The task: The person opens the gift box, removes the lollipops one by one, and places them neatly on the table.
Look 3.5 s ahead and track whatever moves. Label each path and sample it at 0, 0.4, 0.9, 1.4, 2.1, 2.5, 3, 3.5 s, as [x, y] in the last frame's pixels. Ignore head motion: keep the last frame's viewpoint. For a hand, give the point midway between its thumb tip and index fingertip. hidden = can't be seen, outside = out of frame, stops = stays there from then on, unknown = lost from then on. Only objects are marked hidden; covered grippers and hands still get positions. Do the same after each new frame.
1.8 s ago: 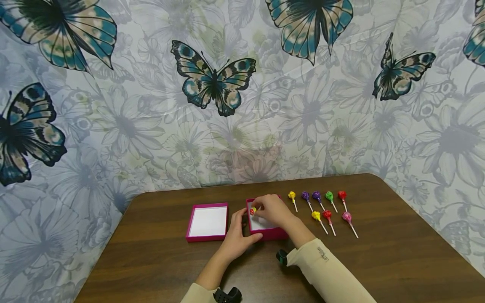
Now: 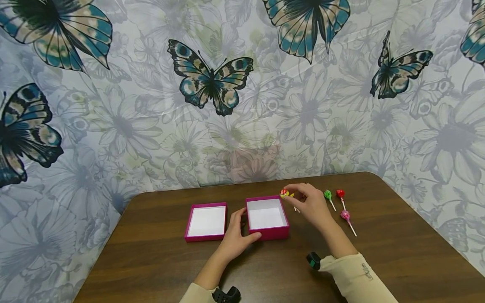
yellow lollipop with red logo: [285, 194] [292, 199] [299, 206] [301, 211] [301, 216] [301, 215] [300, 215] hidden
right hand: [285, 196] [292, 201] [300, 207] [302, 212] stops

